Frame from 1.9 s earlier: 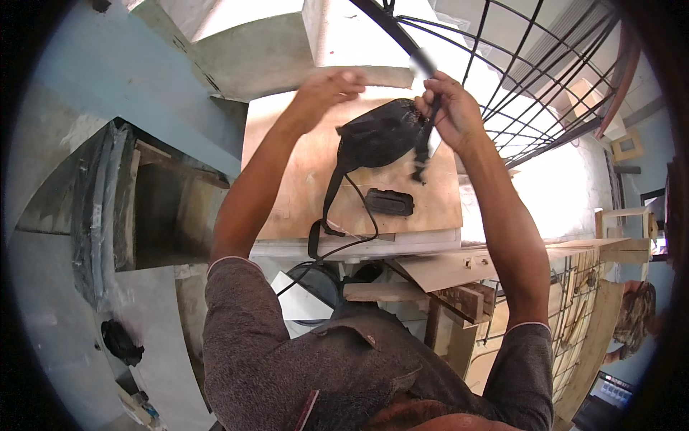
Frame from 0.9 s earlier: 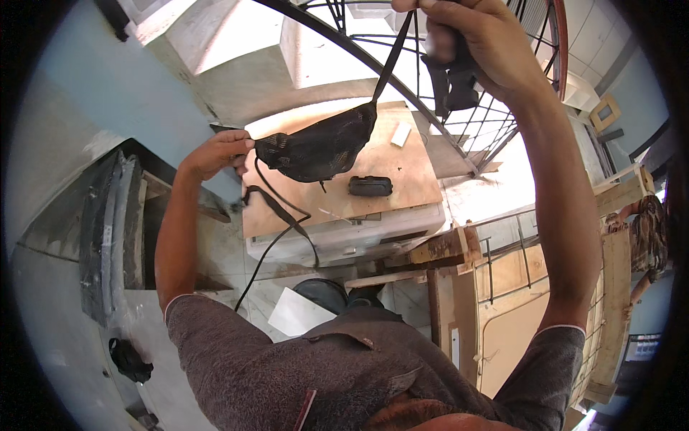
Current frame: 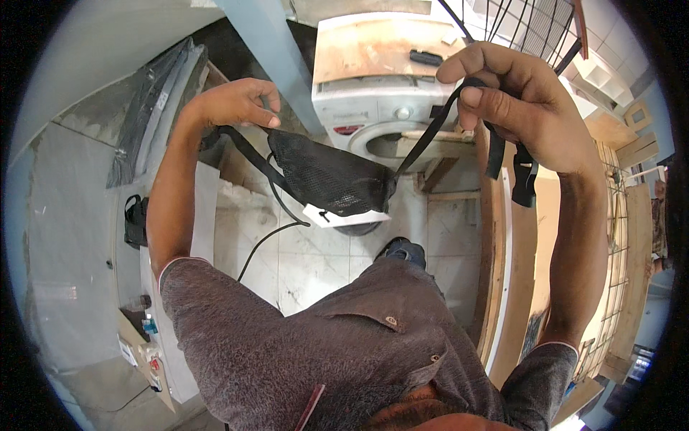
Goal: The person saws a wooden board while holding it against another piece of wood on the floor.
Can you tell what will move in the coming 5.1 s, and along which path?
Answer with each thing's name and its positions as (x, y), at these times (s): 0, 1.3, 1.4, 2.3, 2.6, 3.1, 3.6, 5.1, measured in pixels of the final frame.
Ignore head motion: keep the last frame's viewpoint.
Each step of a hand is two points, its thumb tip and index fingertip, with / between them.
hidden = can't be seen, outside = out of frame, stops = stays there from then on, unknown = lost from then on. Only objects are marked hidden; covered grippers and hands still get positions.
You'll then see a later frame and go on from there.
black waist bag: (332, 178) (295, 219) (298, 218) (264, 268) hidden hidden hidden hidden
left hand: (277, 125)/(272, 112) (275, 227)/(295, 218) (271, 228)/(281, 226) (270, 273)/(271, 276) (276, 297)/(278, 295) (286, 297)/(290, 293) (271, 289)/(278, 287) (339, 266)/(345, 267)
right hand: (466, 94)/(446, 75) (286, 225)/(287, 214) (278, 227)/(278, 218) (321, 364)/(318, 364) (321, 358)/(317, 355) (307, 388)/(303, 382) (307, 403)/(305, 395) (385, 372)/(397, 363)

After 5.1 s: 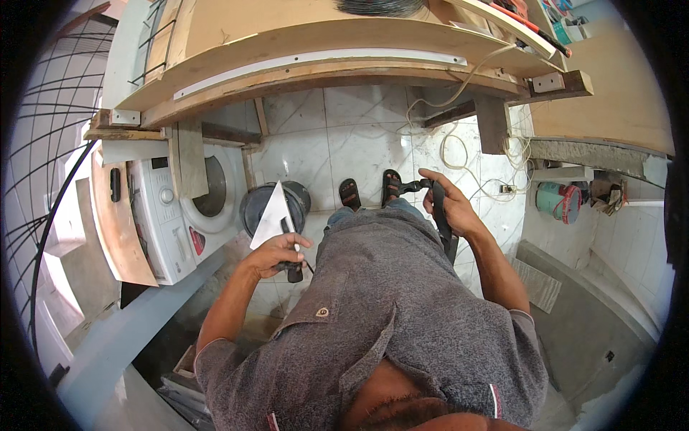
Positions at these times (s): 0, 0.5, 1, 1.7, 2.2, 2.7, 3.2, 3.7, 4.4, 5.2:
left hand: (304, 258)/(308, 248) (321, 233)/(329, 229) (330, 236)/(345, 227) (355, 241)/(368, 234) (443, 230)/(435, 220) (515, 214)/(507, 204) (550, 181)/(539, 176) (563, 129)/(551, 121) (580, 101)/(569, 97) (544, 19)/(536, 19)
right hand: (431, 191)/(420, 175) (407, 183)/(402, 172) (359, 215)/(355, 212) (378, 233)/(371, 228) (455, 231)/(441, 223) (521, 246)/(510, 246) (545, 216)/(541, 218) (547, 173)/(544, 174) (561, 122)/(558, 122) (557, 79)/(554, 81)

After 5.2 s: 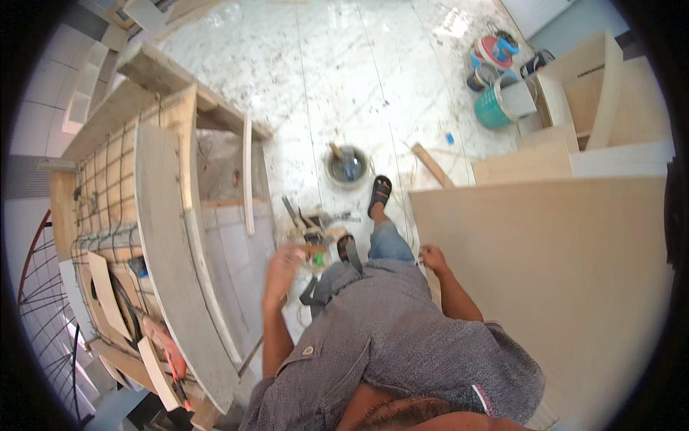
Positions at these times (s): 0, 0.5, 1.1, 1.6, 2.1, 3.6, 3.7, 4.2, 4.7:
left hand: (301, 252)/(297, 246) (389, 194)/(382, 189) (371, 108)/(367, 112) (276, 33)/(279, 42) outside outside outside outside outside
right hand: (421, 250)/(420, 248) (420, 135)/(416, 135) (426, 172)/(426, 176) (383, 79)/(384, 84) (349, 2)/(350, 2) outside outside outside outside

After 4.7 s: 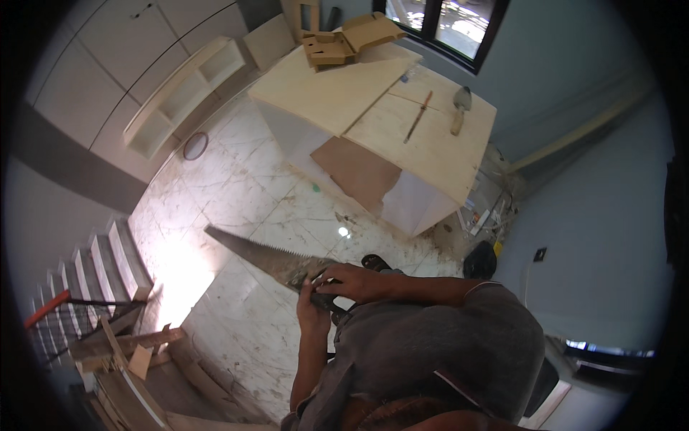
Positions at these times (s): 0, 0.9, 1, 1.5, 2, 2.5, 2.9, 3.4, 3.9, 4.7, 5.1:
hand saw: (280, 264) (318, 377) (315, 377) outside outside outside outside outside outside outside hidden
trowel with wooden handle: (461, 108) (445, 108) (455, 101) (360, 175) (239, 276) (257, 427) outside outside outside outside outside
orange hacksaw blade: (418, 116) (418, 116) (422, 114) (343, 199) (253, 298) outside outside outside outside outside hidden
left hand: (303, 282)/(316, 278) (318, 393)/(322, 388) (324, 393)/(327, 388) (347, 404)/(351, 400) (351, 429)/(353, 426) (388, 426)/(386, 423) (382, 419)/(380, 417) outside outside outside outside
right hand: (340, 297)/(321, 287) (430, 120)/(437, 123) (425, 120)/(433, 119) (347, 123)/(348, 114) (260, 271)/(258, 270) (258, 418)/(256, 415) outside outside outside outside outside

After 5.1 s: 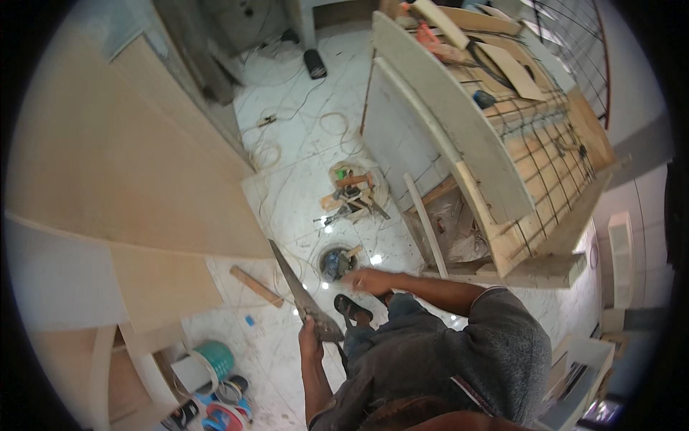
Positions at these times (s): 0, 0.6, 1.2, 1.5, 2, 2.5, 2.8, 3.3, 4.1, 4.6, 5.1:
hand saw: (303, 296) (368, 252) (398, 236) (404, 252) (425, 281) hidden hidden hidden (435, 308) (426, 311) (371, 367)
pale rectangular plywood board: (441, 23) (441, 23) (441, 23) (441, 23) (441, 23) (441, 23) (441, 23) (436, 22) (406, 48) (312, 289) (286, 389)
left hand: (308, 316)/(316, 318) (367, 289)/(365, 286) (380, 375)/(386, 374) (356, 364)/(357, 362) (291, 322)/(292, 322) (315, 202)/(317, 204) (417, 53)/(418, 59) (435, 19)/(430, 22) (385, 62)/(375, 48) (298, 296)/(288, 285) (282, 383)/(292, 382)
right hand: (351, 292)/(342, 281) (393, 273)/(392, 258) (418, 239)/(415, 232) (423, 254)/(422, 245) (425, 294)/(435, 285) (416, 327)/(426, 326) (427, 291)/(434, 294) (437, 263)/(442, 268) (429, 311)/(436, 312) (428, 322)/(434, 316) (382, 383)/(387, 374)

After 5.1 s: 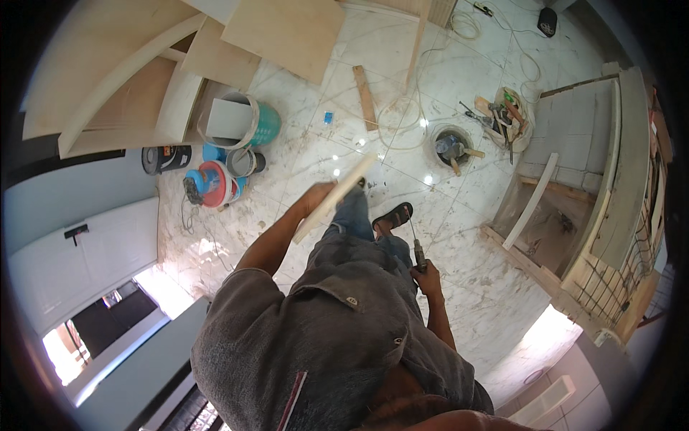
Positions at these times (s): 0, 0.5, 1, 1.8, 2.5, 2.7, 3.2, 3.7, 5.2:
hand saw: (417, 248) (358, 227) (380, 173) (393, 143) (389, 144) (393, 158) (416, 230) (418, 252) (405, 250)
pale rectangular plywood board: (336, 197) (295, 224) (299, 134) (350, 157) (364, 117) (360, 114) (350, 103) (363, 188) (401, 203)
narrow brown wooden plank: (365, 98) (365, 98) (365, 98) (365, 98) (365, 98) (366, 99) (363, 108) (384, 189) (406, 204)
left hand: (339, 187)/(344, 196) (305, 211)/(302, 218) (297, 122)/(296, 127) (355, 148)/(353, 150) (371, 108)/(375, 102) (370, 105)/(372, 102) (359, 90)/(365, 89) (377, 190)/(383, 184) (407, 197)/(407, 193)
right hand: (412, 270)/(419, 267) (351, 261)/(362, 255) (366, 201)/(374, 204) (376, 179)/(382, 176) (370, 180)/(377, 179) (365, 192)/(372, 193) (370, 244)/(374, 252) (384, 253)/(387, 257) (368, 262)/(370, 266)

